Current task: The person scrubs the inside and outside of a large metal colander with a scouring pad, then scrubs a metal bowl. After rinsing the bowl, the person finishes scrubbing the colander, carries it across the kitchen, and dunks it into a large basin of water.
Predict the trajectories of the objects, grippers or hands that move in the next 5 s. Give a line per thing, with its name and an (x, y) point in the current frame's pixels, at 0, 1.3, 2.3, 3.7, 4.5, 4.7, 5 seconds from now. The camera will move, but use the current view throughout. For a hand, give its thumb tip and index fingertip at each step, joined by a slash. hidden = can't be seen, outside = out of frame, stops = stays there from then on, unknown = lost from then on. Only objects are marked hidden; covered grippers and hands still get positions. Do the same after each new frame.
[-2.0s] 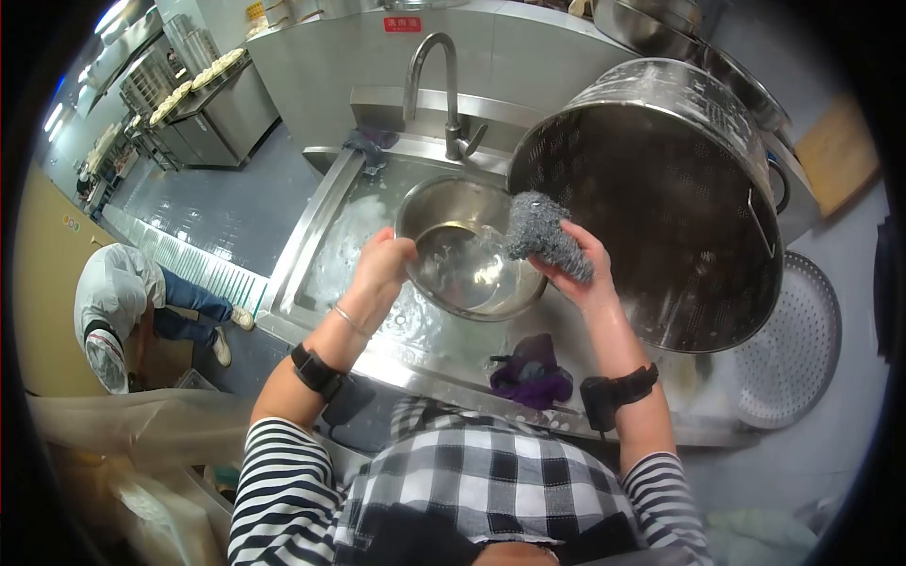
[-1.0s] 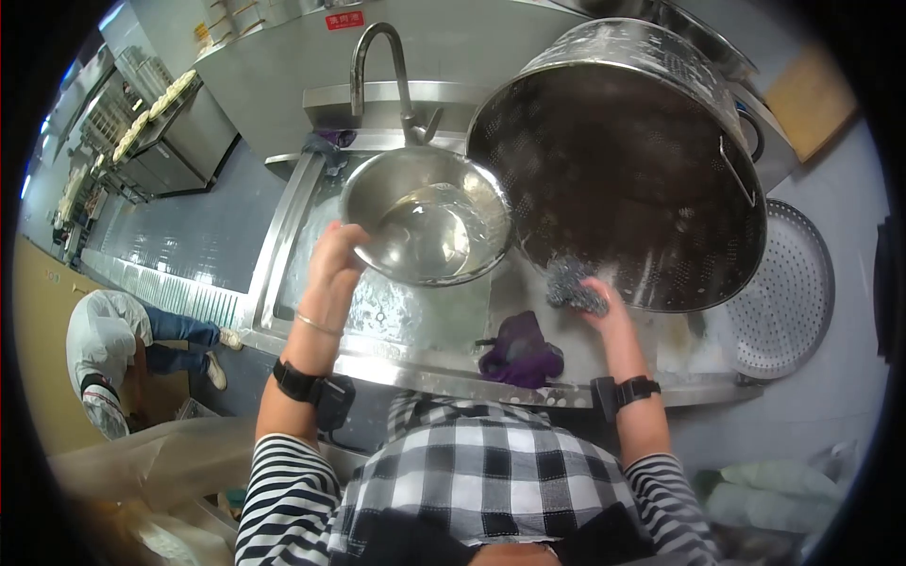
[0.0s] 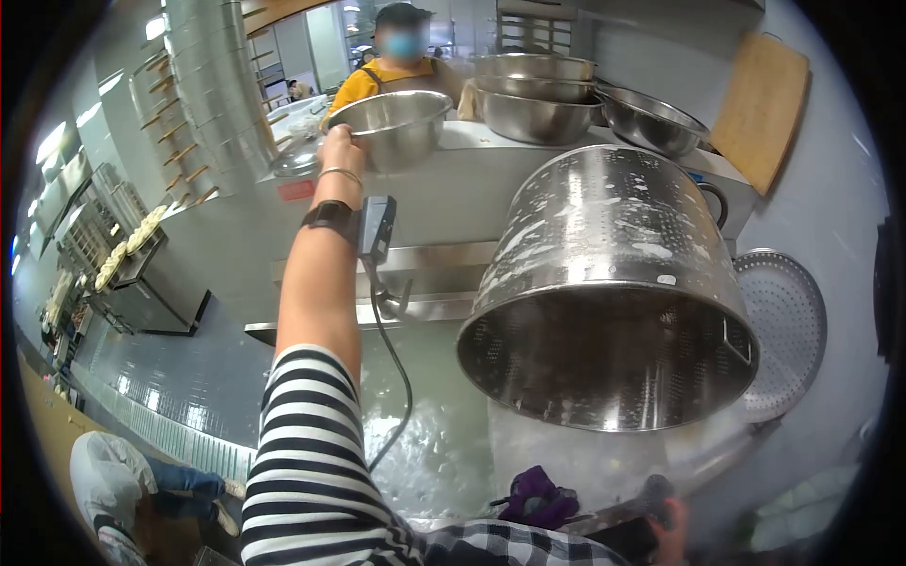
small steel bowl: (392, 130) (414, 130) stops
gray scouring pad: (655, 499) (738, 327) (766, 331) (726, 253) (746, 411) (762, 342) (767, 340)
large perforated steel colander pot: (606, 287) (580, 305) (625, 290) (593, 289) (594, 284) (593, 293) (634, 309)
left hand: (350, 127)/(345, 129) (671, 288)/(666, 292) (708, 449)/(691, 441) (722, 420)/(714, 422) (701, 431)/(698, 426) (698, 435)/(692, 430) (732, 416)/(721, 422)
right hand: (649, 522)/(667, 500) (737, 342)/(742, 319) (754, 377)/(746, 368) (727, 247)/(715, 237) (744, 421)/(744, 420) (762, 367)/(754, 355) (765, 356)/(762, 339)

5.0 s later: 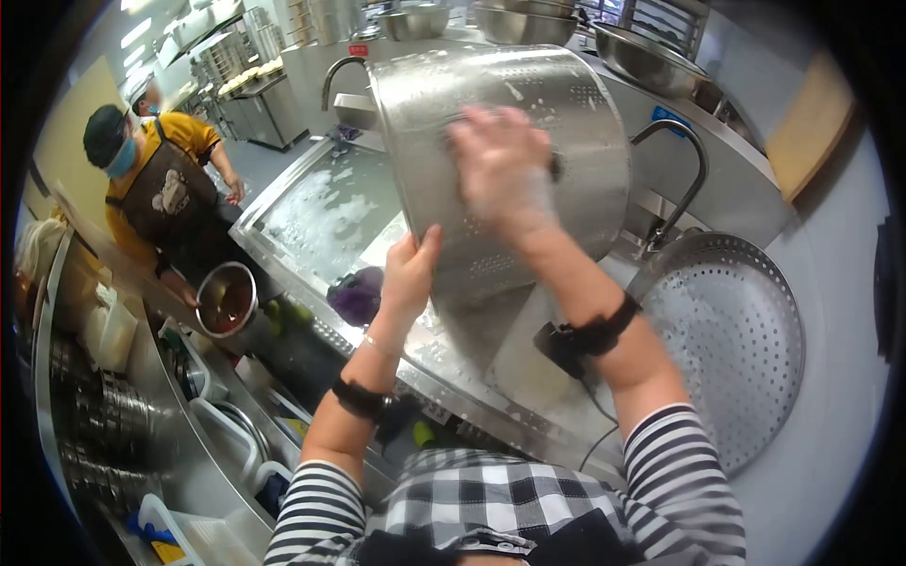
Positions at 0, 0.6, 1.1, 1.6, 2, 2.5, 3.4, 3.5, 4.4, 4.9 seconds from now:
gray scouring pad: (503, 156) (619, 180) (555, 122) (462, 148) (531, 106) (596, 170) (497, 149) (494, 248) (499, 206) (531, 170)
left hand: (436, 228)/(441, 245) (484, 262)/(486, 248) (480, 270)/(483, 262) (472, 285)/(477, 282) (467, 288)/(473, 287) (504, 273)/(506, 263) (507, 289)/(510, 278) (488, 281)/(501, 264) (493, 232)/(499, 214) (497, 268)/(499, 258)
right hand: (463, 149)/(464, 130) (605, 190)/(614, 180) (541, 113)/(538, 101) (421, 158)/(407, 145) (493, 88)/(491, 85) (600, 153)/(600, 140) (462, 150)/(443, 136) (486, 253)/(468, 244) (511, 180)/(503, 168) (504, 128)/(499, 116)

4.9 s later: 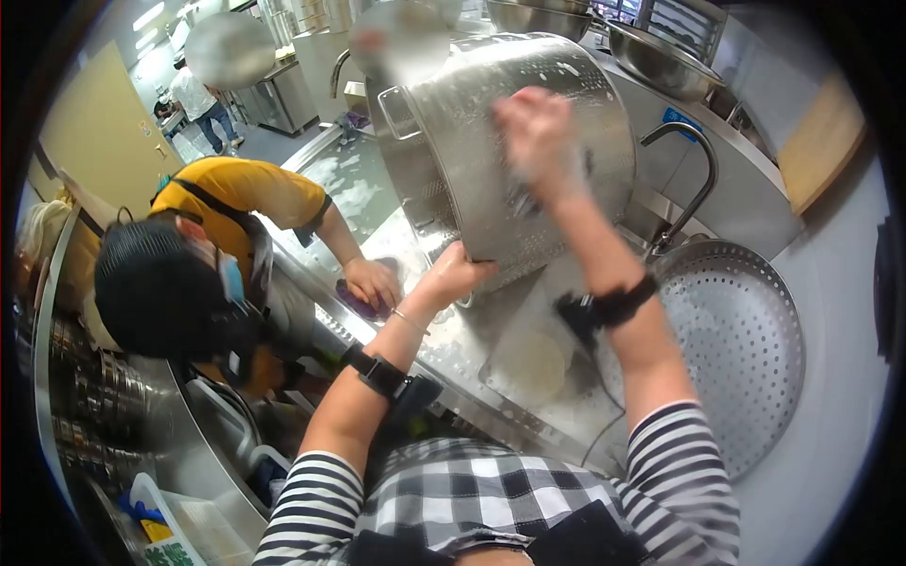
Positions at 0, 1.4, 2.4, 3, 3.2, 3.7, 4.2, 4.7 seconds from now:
gray scouring pad: (534, 166) (523, 157) (457, 186) (530, 113) (496, 203) (493, 154) (495, 217) (479, 209)
large perforated steel colander pot: (503, 156) (505, 150) (475, 142) (487, 152) (482, 144) (501, 150) (499, 136) (495, 141)
left hand: (496, 263)/(499, 253) (506, 285)/(512, 273) (479, 252)/(484, 224) (472, 261)/(478, 231) (470, 215)/(480, 183) (498, 276)/(504, 263) (501, 273)/(507, 263) (484, 291)/(493, 279)
right hand: (508, 121)/(503, 110) (498, 130)/(492, 118) (433, 163)/(421, 153) (501, 73)/(489, 66) (482, 183)/(467, 174) (462, 138)/(443, 132) (494, 193)/(490, 181) (479, 167)/(468, 155)

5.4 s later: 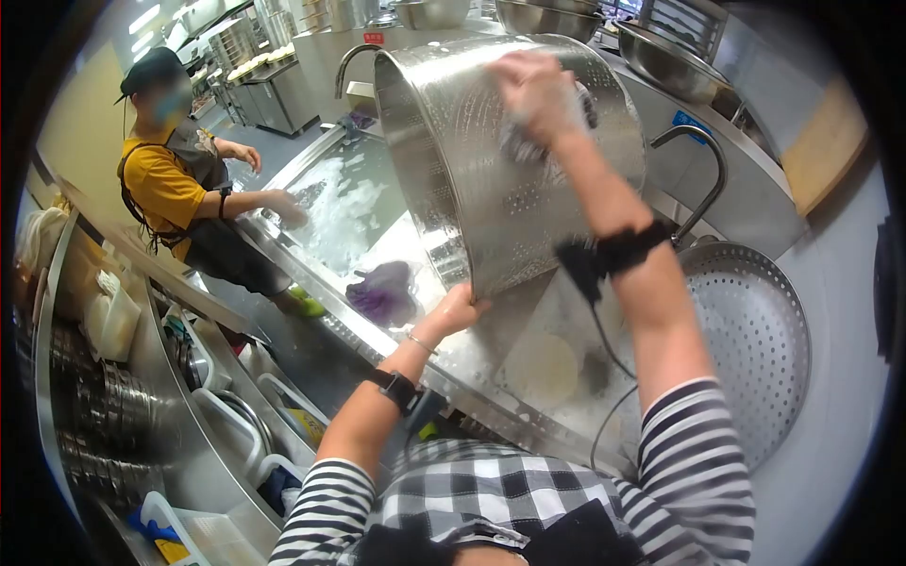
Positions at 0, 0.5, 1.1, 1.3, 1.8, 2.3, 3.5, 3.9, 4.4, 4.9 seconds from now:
gray scouring pad: (535, 120) (584, 146) (572, 123) (574, 129) (489, 121) (495, 143) (542, 169) (533, 184) (533, 151) (500, 142)
large perforated steel colander pot: (510, 160) (507, 154) (494, 154) (471, 150) (493, 139) (497, 147) (494, 147) (491, 137) (491, 145) (489, 145)
left hand: (488, 300)/(494, 290) (489, 213)/(493, 218) (503, 306)/(497, 303) (519, 261)/(523, 246) (512, 270)/(509, 264) (492, 284)/(496, 270) (501, 297)/(504, 288) (524, 258)/(528, 246) (500, 288)/(503, 279) (505, 271)/(509, 261)
right hand: (501, 80)/(489, 77) (585, 114)/(578, 100) (562, 84)/(556, 65) (574, 97)/(564, 79) (468, 93)/(452, 80) (461, 121)/(436, 109) (519, 123)/(504, 105) (518, 133)/(503, 117) (509, 118)/(502, 100) (468, 128)/(444, 112)

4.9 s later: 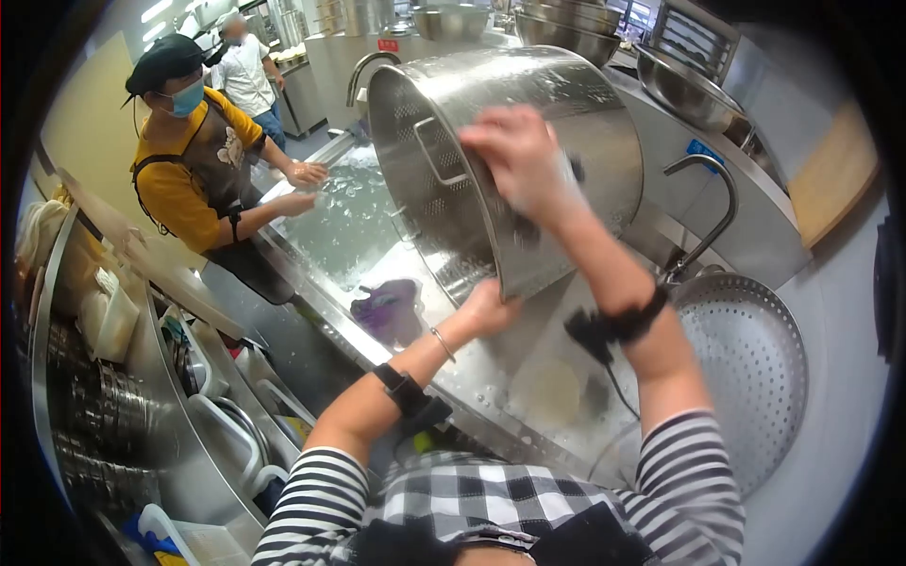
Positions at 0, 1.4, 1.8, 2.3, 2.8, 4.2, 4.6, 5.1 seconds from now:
gray scouring pad: (525, 175) (587, 216) (629, 190) (614, 171) (539, 278) (575, 345) (571, 178) (545, 147)
large perforated steel colander pot: (507, 170) (535, 182) (522, 172) (533, 180) (532, 172) (518, 179) (521, 180) (518, 167)
left hand: (516, 300)/(521, 290) (481, 230)/(478, 199) (524, 237)/(528, 213) (518, 323)/(524, 312) (514, 322)/(530, 307) (493, 306)/(509, 295) (502, 310)/(513, 301) (516, 293)/(529, 282)
right hand: (492, 158)/(469, 139) (584, 187)/(589, 169) (648, 160)/(646, 155) (610, 117)/(604, 110) (536, 286)/(526, 277) (596, 328)/(589, 320) (588, 162)/(602, 139) (537, 126)/(533, 100)

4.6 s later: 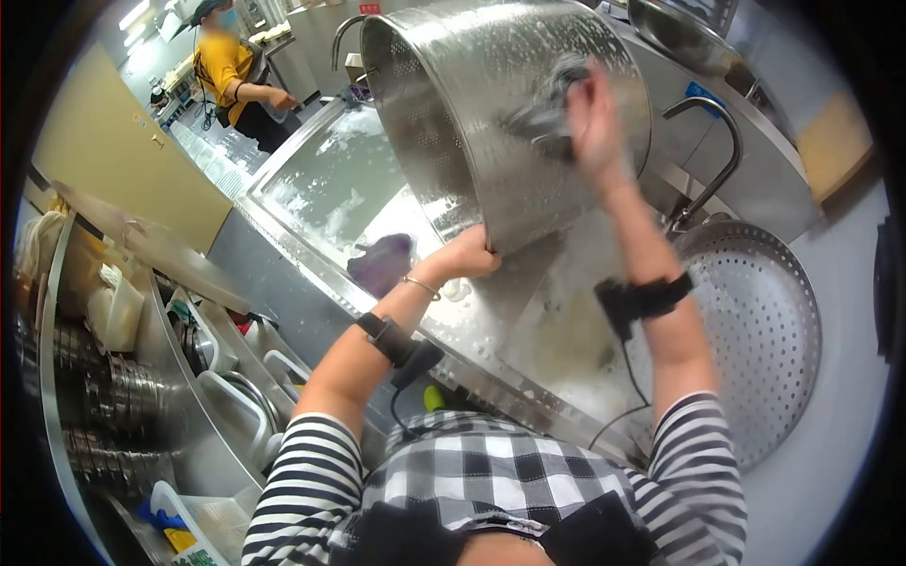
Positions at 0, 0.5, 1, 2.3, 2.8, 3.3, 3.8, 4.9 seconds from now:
gray scouring pad: (553, 113) (520, 81) (596, 105) (641, 141) (609, 139) (596, 118) (606, 98) (576, 176)
large perforated steel colander pot: (505, 122) (501, 109) (511, 120) (522, 113) (510, 123) (516, 117) (526, 124) (508, 111)
left hand: (494, 256)/(506, 246) (507, 237)/(521, 226) (520, 273)/(524, 268) (538, 205)/(528, 208) (518, 265)/(520, 259) (533, 207)/(538, 191) (549, 265)/(552, 253) (556, 252)/(559, 240)
right hand: (570, 95)/(583, 71) (510, 61)/(503, 36) (591, 112)/(610, 89) (647, 143)/(655, 133) (599, 153)/(610, 123) (591, 128)/(592, 107) (594, 109)/(594, 84) (580, 183)/(582, 148)

